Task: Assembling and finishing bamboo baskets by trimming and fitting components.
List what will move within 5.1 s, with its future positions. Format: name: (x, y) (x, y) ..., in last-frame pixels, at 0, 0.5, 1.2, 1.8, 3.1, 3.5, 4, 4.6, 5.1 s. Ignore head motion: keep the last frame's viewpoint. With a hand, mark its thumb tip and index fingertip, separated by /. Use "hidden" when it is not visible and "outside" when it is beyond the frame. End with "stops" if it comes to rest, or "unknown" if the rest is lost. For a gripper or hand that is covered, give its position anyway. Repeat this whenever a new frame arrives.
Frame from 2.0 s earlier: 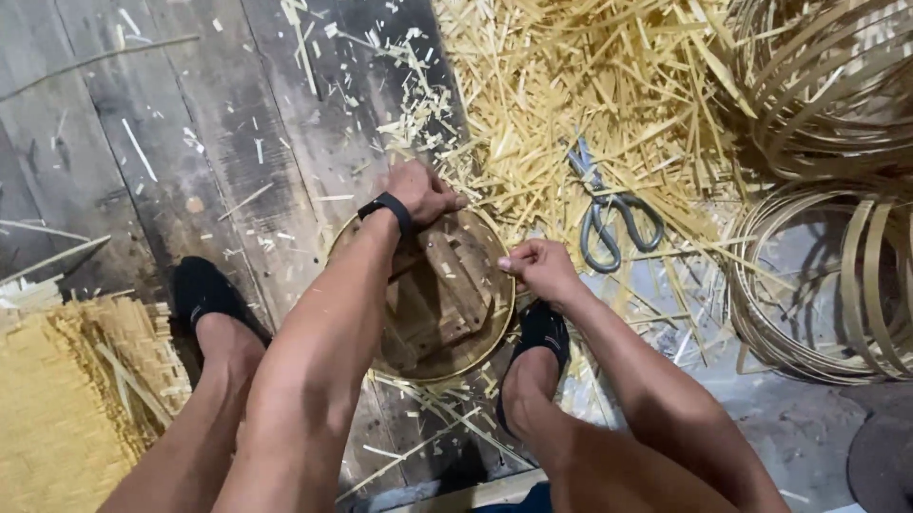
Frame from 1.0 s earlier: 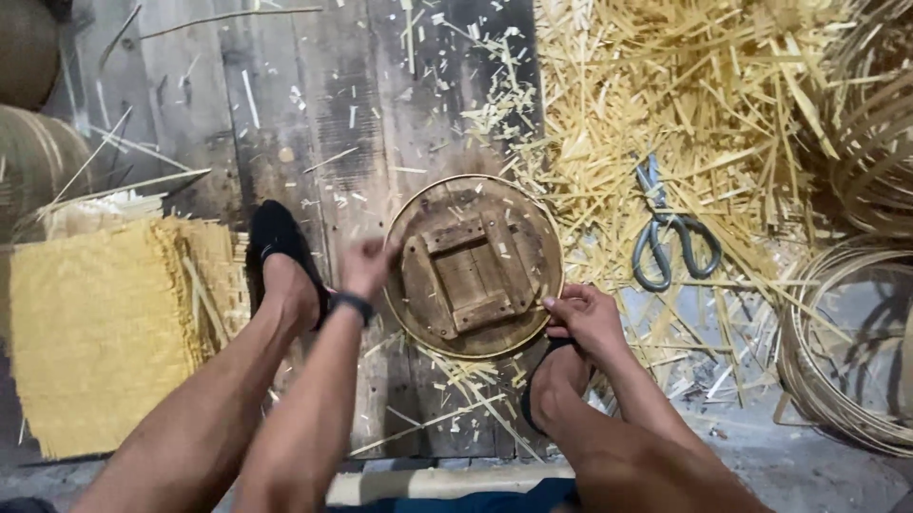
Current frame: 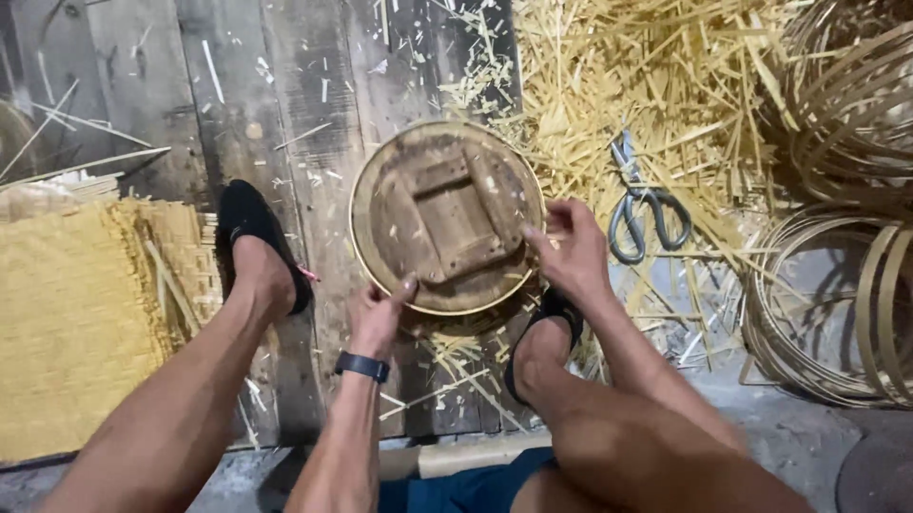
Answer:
round wooden mold: (448, 217) (538, 207) (551, 269) (428, 197) (409, 222) (409, 222) (409, 222) hidden hidden
round woven bamboo basket: (447, 219) (453, 164) outside outside stops
woven bamboo mat: (68, 331) (68, 331) (68, 331) (68, 331) (52, 322) outside (199, 138) (449, 205) (439, 185)
left hand: (409, 279)/(396, 281) (390, 243)/(380, 219) (363, 98)/(347, 84) (211, 322)/(122, 315) (177, 283)/(103, 297) (9, 315)/(40, 328) (172, 317)/(177, 291) (348, 216)/(337, 221) (345, 216)/(333, 216)
right hand: (525, 232)/(550, 214) (592, 198)/(556, 189) (619, 255)/(583, 244) (532, 241)/(520, 233) (524, 269)/(515, 275) (526, 265)/(518, 272) (569, 204)/(538, 219) (546, 199)/(556, 194) (442, 251)/(436, 205)

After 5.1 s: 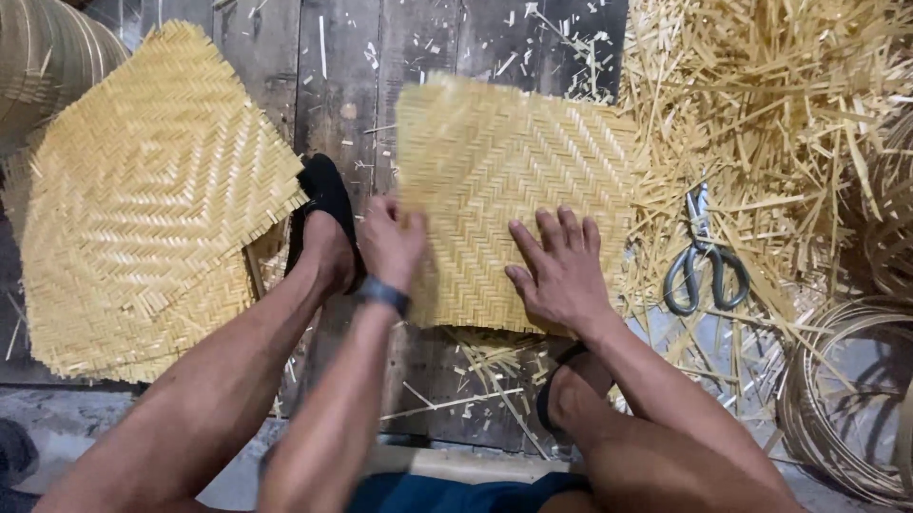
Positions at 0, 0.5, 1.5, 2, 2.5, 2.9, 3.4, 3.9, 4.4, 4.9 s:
woven bamboo mat: (511, 207) (515, 204) (467, 196) (512, 186) stops
bamboo hoop: hidden hidden hidden outside (705, 129) (575, 159) (510, 172) (509, 182) stops
left hand: (420, 215)/(408, 212) (433, 213)/(419, 202) (399, 195)/(366, 179) (520, 112)/(469, 34) (425, 92)/(470, 64) (383, 93)/(407, 118) (391, 152)/(394, 159) (409, 177)/(402, 167) (414, 183)/(407, 175) (418, 184)/(414, 180)
right hand: (511, 271)/(516, 226) (511, 270)/(519, 227) outside outside outside (808, 153)/(754, 128) (618, 182)/(632, 148) (610, 190)/(619, 178) (603, 194)/(613, 189) (608, 192)/(617, 186)

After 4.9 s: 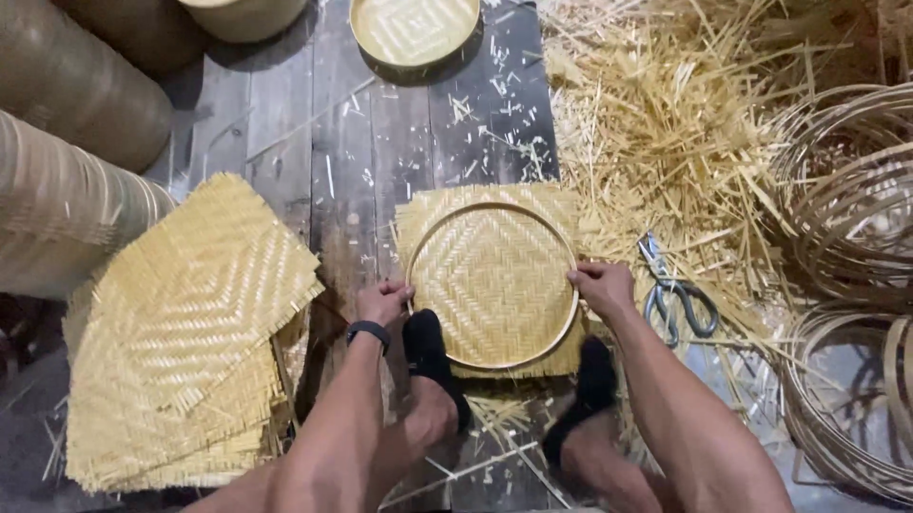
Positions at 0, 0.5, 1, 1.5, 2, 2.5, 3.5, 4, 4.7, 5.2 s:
round wooden mold: hidden hidden hidden hidden hidden hidden hidden (485, 281) (495, 321) (482, 307)
woven bamboo mat: (489, 279) (489, 279) (499, 290) (488, 304) (493, 303) (481, 309) (484, 290) (497, 318) (493, 323) (480, 310)
bamboo hoop: (492, 284) (491, 296) (498, 302) (488, 303) (493, 303) (481, 310) (484, 293) (493, 321) (494, 322) (481, 310)
large grey-handled scissors: (668, 284) (668, 284) (668, 284) (668, 284) (668, 284) (668, 284) (668, 284) (668, 284) (651, 309) (648, 338)
left hand: (412, 291)/(409, 289) (436, 245)/(420, 232) (493, 221)/(492, 214) (490, 225)/(487, 226) (495, 224)/(479, 237) (435, 240)/(426, 253) (396, 270)/(403, 283) (386, 245)/(404, 234) (523, 304)/(454, 278) (532, 320)/(497, 270)
right hand: (571, 278)/(578, 273) (518, 317)/(533, 273) (458, 382)/(468, 327) (498, 234)/(503, 217) (550, 229)/(550, 247) (547, 245)/(545, 276) (582, 276)/(580, 290) (627, 250)/(586, 253) (645, 349)/(667, 329) (635, 368)/(627, 368)

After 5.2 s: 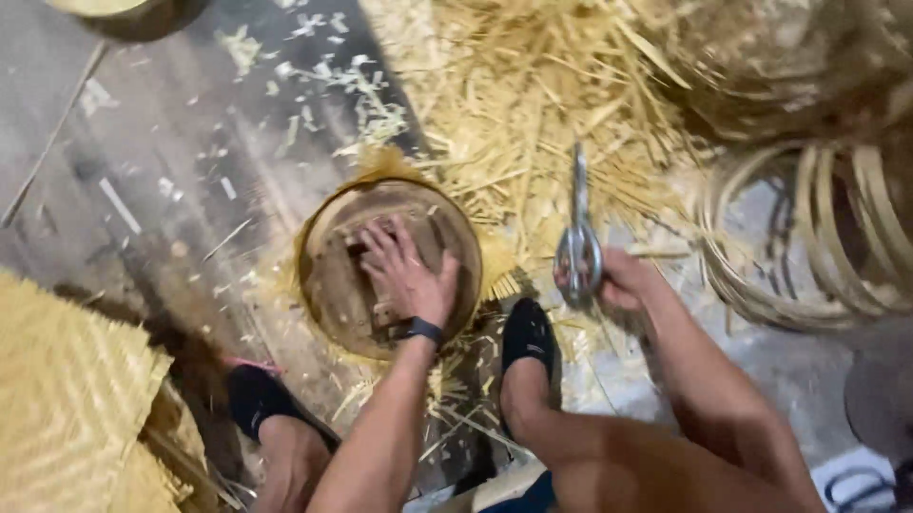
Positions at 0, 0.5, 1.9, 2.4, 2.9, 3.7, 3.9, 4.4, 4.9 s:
large grey-handled scissors: (579, 228) (487, 216) (466, 198) (502, 201) (506, 195) (479, 192) (497, 198) (471, 193) (457, 189)
left hand: (451, 255)/(388, 216) (449, 268)/(397, 216) (451, 264)/(389, 241) (453, 300)/(408, 248) (438, 331)/(424, 266) (448, 271)/(380, 226) (452, 293)/(397, 228) (444, 318)/(421, 240) (453, 256)/(381, 245)
right hand: (574, 263)/(568, 262) (497, 239)/(523, 205) (500, 216)/(513, 190) (510, 212)/(528, 193) (524, 204)/(541, 194) (515, 194)/(521, 194) (519, 205)/(527, 199) (497, 206)/(512, 191) (494, 213)/(503, 184)

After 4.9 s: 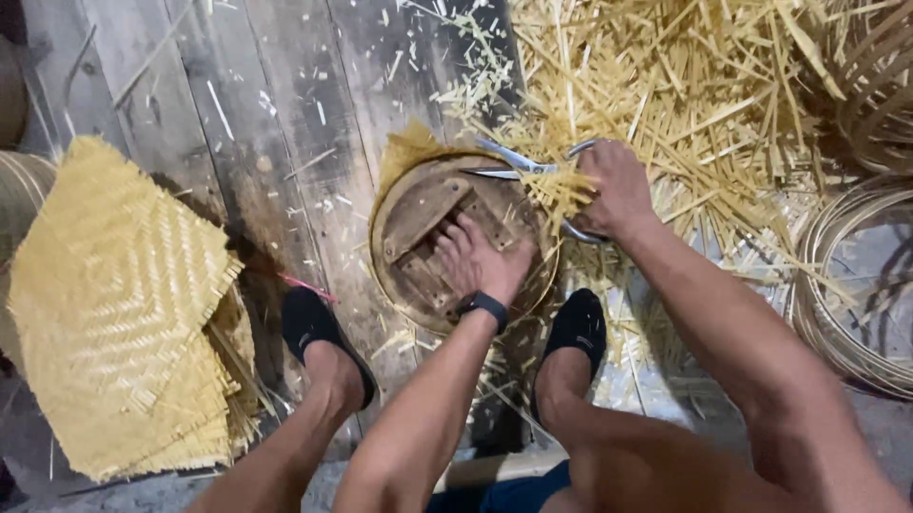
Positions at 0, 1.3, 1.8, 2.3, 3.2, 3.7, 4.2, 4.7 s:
round wooden mold: (465, 242) (470, 256) (470, 255) (469, 263) (481, 268) (475, 264) (483, 248) (480, 248)
woven bamboo mat: (465, 245) (470, 259) (470, 258) (469, 266) (481, 271) (475, 267) (483, 251) (480, 251)
bamboo hoop: (465, 245) (470, 259) (470, 258) (469, 266) (481, 271) (475, 267) (483, 251) (480, 251)
large grey-handled scissors: (545, 172) (547, 179) (536, 171) (541, 183) (692, 176) stops
left hand: (527, 241)/(456, 217) (503, 317)/(490, 245) (470, 311)/(494, 260) (463, 327)/(492, 275) (506, 180)/(494, 181) (427, 184)/(414, 206) (402, 280)/(401, 282) (445, 322)/(440, 330)
right hand: (577, 203)/(593, 175) (603, 174)/(612, 180) (582, 182)/(590, 168) (576, 183)/(579, 157) (555, 254)/(565, 251) (557, 278)/(569, 274) (564, 274)/(570, 270) (565, 278)/(572, 288)

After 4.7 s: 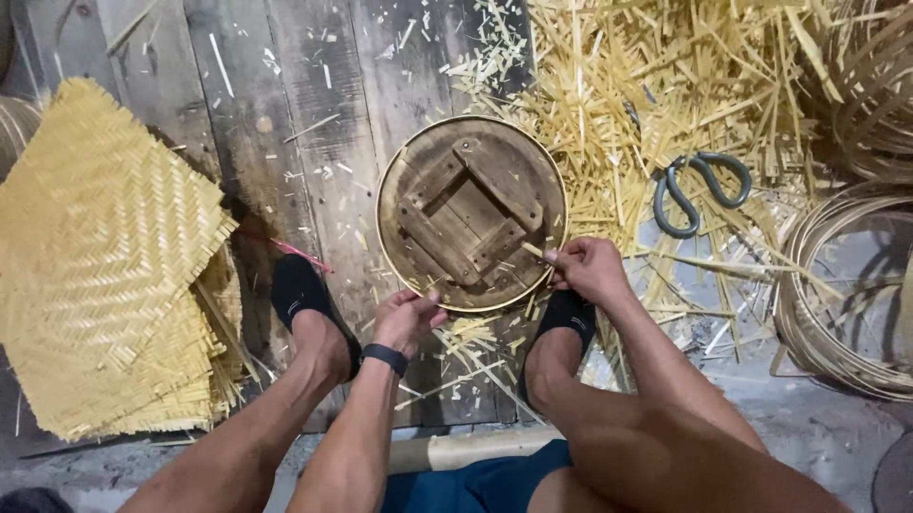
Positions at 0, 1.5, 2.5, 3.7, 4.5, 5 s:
round wooden mold: (472, 214) (514, 202) hidden hidden hidden hidden
woven bamboo mat: (472, 217) hidden hidden hidden outside outside
woven bamboo mat: (100, 221) (57, 246) (440, 192) (444, 177) (419, 171) (420, 162)
left hand: (431, 286)/(424, 293) (126, 187)/(120, 199) (358, 229)/(316, 211) (357, 207)/(342, 196) (355, 196)/(334, 206) (357, 186)/(327, 190)
right hand: (553, 248)/(559, 260) (576, 182)/(550, 168) (549, 222)/(555, 223) (447, 248)/(440, 198) outside outside

